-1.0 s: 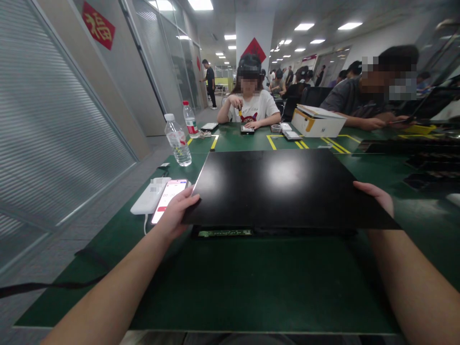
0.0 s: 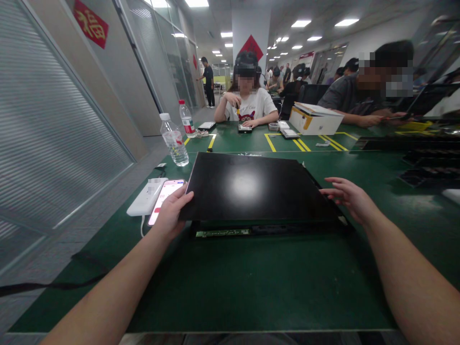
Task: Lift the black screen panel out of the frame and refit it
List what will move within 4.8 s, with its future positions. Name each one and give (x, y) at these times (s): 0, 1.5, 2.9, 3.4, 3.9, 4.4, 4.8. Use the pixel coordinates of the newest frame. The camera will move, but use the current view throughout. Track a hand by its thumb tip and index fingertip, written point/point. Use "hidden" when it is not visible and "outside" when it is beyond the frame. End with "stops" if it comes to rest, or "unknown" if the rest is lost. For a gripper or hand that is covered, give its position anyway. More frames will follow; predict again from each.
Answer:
left hand: (200, 194)/(200, 185) (209, 197)/(211, 190) (209, 202)/(211, 188) stops
right hand: (330, 184)/(325, 181) (327, 185)/(327, 185) (326, 187)/(324, 187) (324, 190)/(324, 190) stops

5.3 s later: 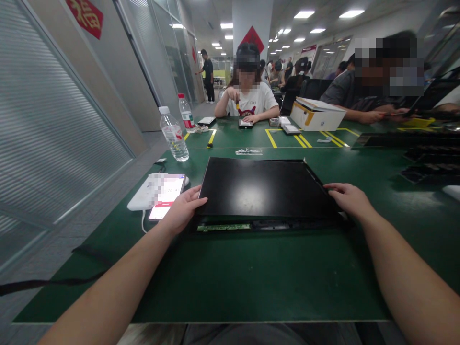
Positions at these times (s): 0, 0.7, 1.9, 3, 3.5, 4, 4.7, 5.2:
left hand: (211, 201)/(210, 185) (211, 200)/(210, 184) (209, 200)/(206, 184) (211, 204)/(209, 194) (211, 204)/(209, 194) (211, 205)/(210, 194) (212, 205)/(210, 193) (209, 210)/(209, 196)

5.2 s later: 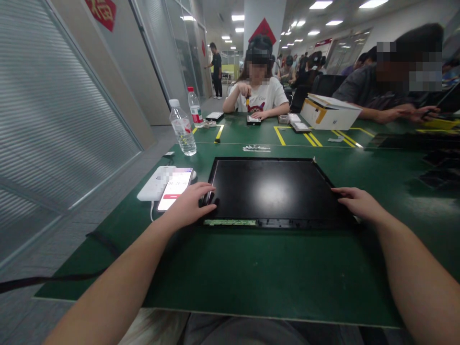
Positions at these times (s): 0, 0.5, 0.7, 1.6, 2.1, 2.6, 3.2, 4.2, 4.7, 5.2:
left hand: (216, 205)/(216, 191) (211, 206)/(213, 192) (214, 214)/(215, 194) (213, 214)/(221, 202) (212, 215)/(220, 200) (212, 215)/(221, 199) (214, 205)/(218, 196) (204, 195)/(218, 193) (203, 195)/(218, 193) (207, 193)/(212, 183)

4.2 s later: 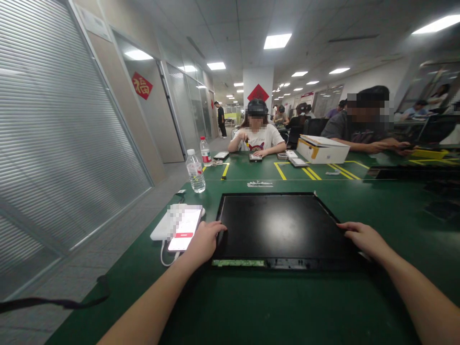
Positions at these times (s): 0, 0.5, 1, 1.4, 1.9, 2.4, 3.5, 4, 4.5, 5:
left hand: (213, 233)/(226, 230) (212, 233)/(227, 231) (216, 231)/(220, 220) (214, 232)/(223, 225) (217, 229)/(221, 217) (218, 225)/(217, 214) (222, 228)/(225, 217) (229, 229)/(226, 215) stops

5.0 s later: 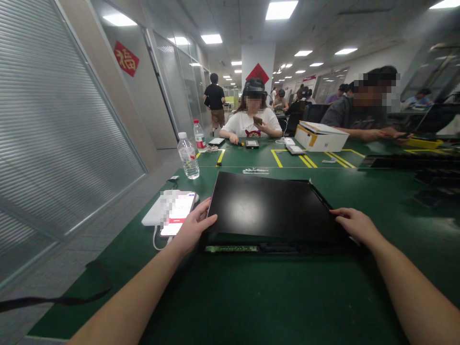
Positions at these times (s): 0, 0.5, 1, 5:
black screen panel: (269, 206) (270, 202) (279, 194) hidden
left hand: (220, 215)/(220, 198) (219, 215)/(218, 194) (215, 211)/(216, 192) (232, 245)/(237, 233)
right hand: (336, 218)/(329, 215) (332, 211)/(329, 209) (353, 201)/(347, 193) unknown

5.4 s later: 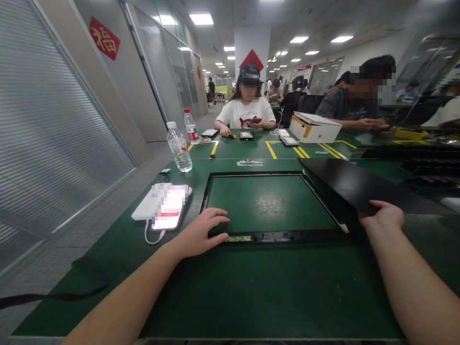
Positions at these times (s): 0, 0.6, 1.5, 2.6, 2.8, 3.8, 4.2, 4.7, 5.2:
black screen panel: (363, 184) (343, 175) (271, 190) (256, 194) (258, 195) (261, 198) stops
left hand: (226, 236)/(232, 224) (225, 230)/(231, 218) (195, 203)/(204, 187) (198, 197)/(197, 185) (202, 199)/(201, 186) (210, 205)/(212, 194) (211, 211)/(212, 195) (212, 210)/(213, 197) (213, 210)/(214, 198)
right hand: (366, 202)/(381, 199) (370, 192)/(381, 189) unknown

